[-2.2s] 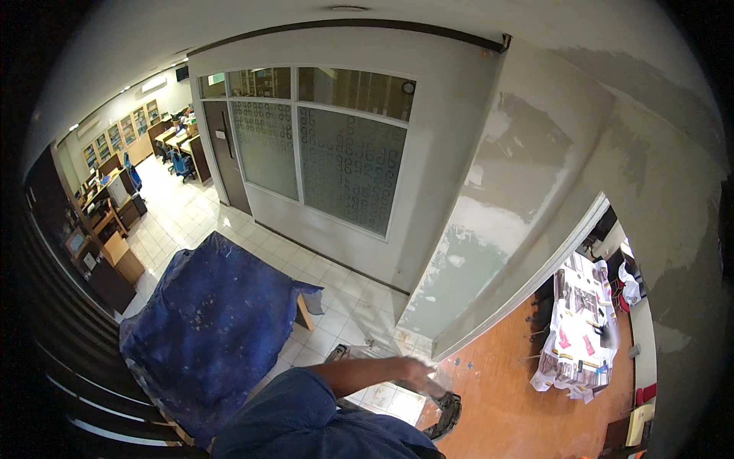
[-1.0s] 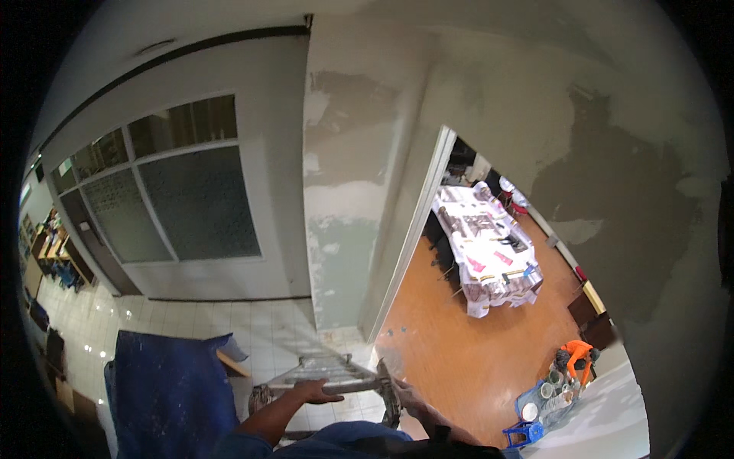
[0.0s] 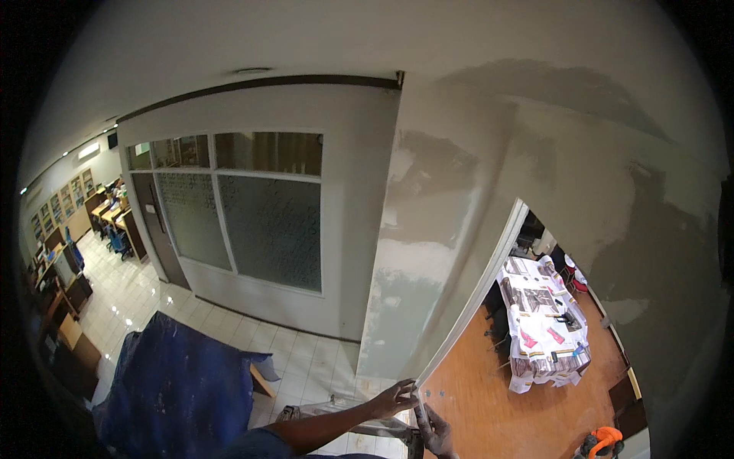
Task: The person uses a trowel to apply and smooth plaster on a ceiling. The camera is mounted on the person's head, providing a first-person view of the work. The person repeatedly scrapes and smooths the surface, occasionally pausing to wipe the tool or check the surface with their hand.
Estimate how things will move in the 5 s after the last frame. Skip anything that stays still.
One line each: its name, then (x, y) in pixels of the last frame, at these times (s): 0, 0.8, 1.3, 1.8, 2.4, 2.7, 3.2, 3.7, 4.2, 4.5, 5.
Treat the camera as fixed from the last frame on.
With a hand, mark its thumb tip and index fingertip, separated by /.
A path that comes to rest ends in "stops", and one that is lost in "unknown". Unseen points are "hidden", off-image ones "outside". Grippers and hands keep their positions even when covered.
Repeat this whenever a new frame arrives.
flat rectangular sanding trowel: (421, 413) (422, 412) (433, 412) (455, 435) outside outside (452, 447) (468, 438) (443, 417) (443, 415) (441, 410)
left hand: (417, 399)/(416, 383) (424, 403)/(425, 389) (427, 406)/(436, 394) (431, 413)/(432, 415) (418, 413)/(414, 417) (423, 416)/(424, 421) (431, 441)/(451, 435) (451, 454)/(463, 439) (438, 437)/(437, 416) (437, 433)/(435, 413) (435, 429)/(432, 422)
right hand: (423, 419)/(424, 406) (426, 421)/(443, 396) (427, 427)/(447, 394) (450, 433)/(477, 412) outside (465, 458)/(486, 441) (459, 453)/(487, 431) (583, 449)/(620, 437) (671, 379)/(696, 358) unknown

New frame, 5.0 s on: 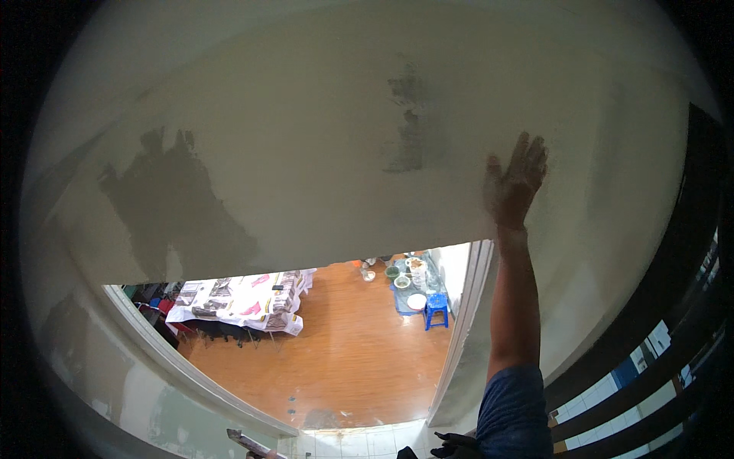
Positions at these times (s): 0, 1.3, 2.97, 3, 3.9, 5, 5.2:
flat rectangular sanding trowel: (253, 444) (260, 446) (308, 428) (309, 429) (524, 196) (521, 200) (469, 187)
left hand: (273, 452)/(268, 452) (272, 454)/(264, 453) (330, 450)/(316, 432) (330, 449)/(317, 431) outside (262, 451)/outside (262, 448)/outside
right hand: (490, 156)/(525, 136) (472, 212)/(512, 197) (317, 445)/(307, 416) (317, 445)/(305, 416) (500, 202)/(529, 193) (505, 224)/(515, 206) (462, 217)/(471, 196)

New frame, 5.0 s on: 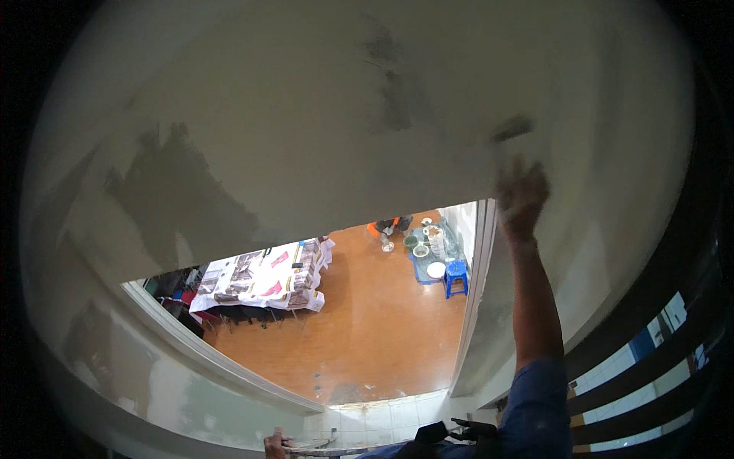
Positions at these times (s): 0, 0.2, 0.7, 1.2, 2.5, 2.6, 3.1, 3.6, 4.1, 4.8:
flat rectangular sanding trowel: (518, 151) (461, 142) (498, 161) (545, 124) (490, 177) (538, 140) (462, 153) (449, 185) (554, 176) (566, 192)
right hand: (504, 178)/(513, 158) (458, 172)/(464, 150) (490, 186)/(489, 165) (517, 149)/(526, 136) (485, 201)/(488, 175) (516, 161)/(528, 138) (458, 185)/(465, 160) (456, 210)/(452, 186) (532, 190)/(551, 173) (542, 196)/(558, 188)

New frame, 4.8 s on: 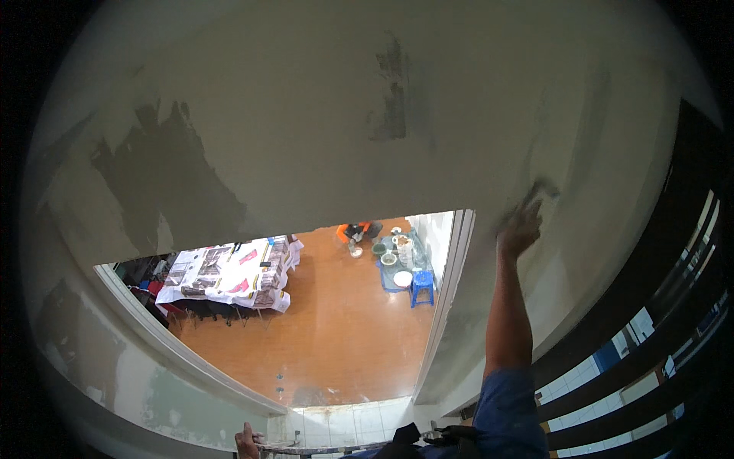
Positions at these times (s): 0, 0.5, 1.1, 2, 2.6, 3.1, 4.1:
flat rectangular sanding trowel: (531, 204) (491, 163) (484, 176) (492, 151) (505, 164) (503, 133) (499, 157)
right hand: (509, 207)/(524, 201) (474, 184)/(492, 168) (480, 197)/(479, 176) (482, 178)/(492, 157) (501, 186)/(500, 164) (488, 162)/(491, 140) (486, 177)/(492, 152)

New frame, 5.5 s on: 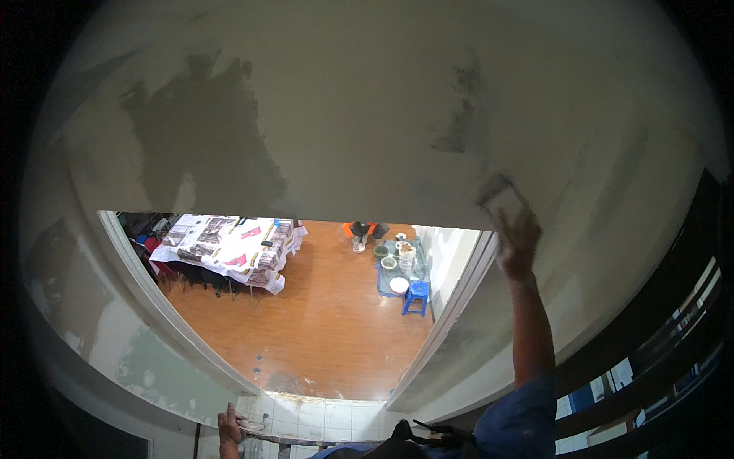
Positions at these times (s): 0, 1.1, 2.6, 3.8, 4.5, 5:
flat rectangular sanding trowel: (506, 204) (528, 147) (485, 112) (553, 97) (552, 116) (559, 87)
left hand: (226, 404)/(241, 421) (225, 403)/(239, 414) (227, 404)/(235, 415) (229, 399)/(235, 406) (229, 400)/(241, 414) (228, 397)/(241, 412)
right hand: (500, 227)/(506, 205) (524, 169)/(537, 149) (489, 139)/(497, 112) (533, 114)/(545, 89) (537, 141)/(547, 116) (537, 103)/(556, 87)

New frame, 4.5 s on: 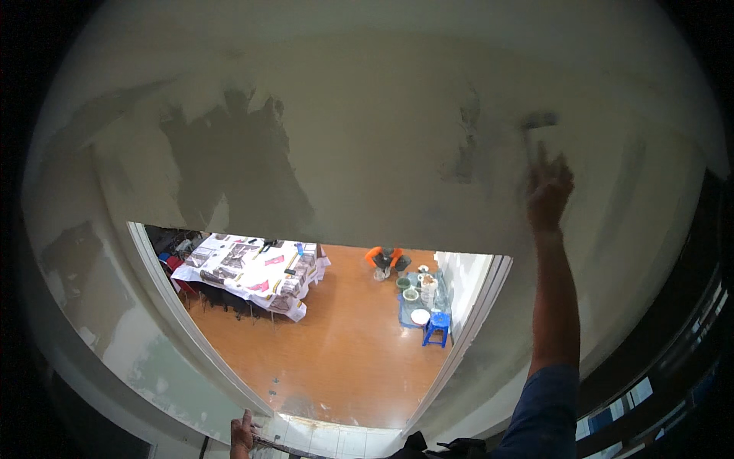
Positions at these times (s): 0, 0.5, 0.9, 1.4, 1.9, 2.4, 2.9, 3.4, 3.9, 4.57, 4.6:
flat rectangular sanding trowel: (544, 143) (549, 115) (519, 107) (478, 134) (569, 134) (570, 133) (503, 141) (571, 186) (595, 169) (509, 116) (527, 114)
right hand: (532, 168)/(538, 144) (531, 133)/(547, 116) (499, 129)/(513, 104) (479, 168)/(476, 139) (544, 140)/(553, 121) (554, 145)/(569, 131) (509, 170)/(515, 147) (551, 201)/(565, 185) (580, 179)/(594, 168) (517, 144)/(510, 116) (527, 143)/(521, 116)

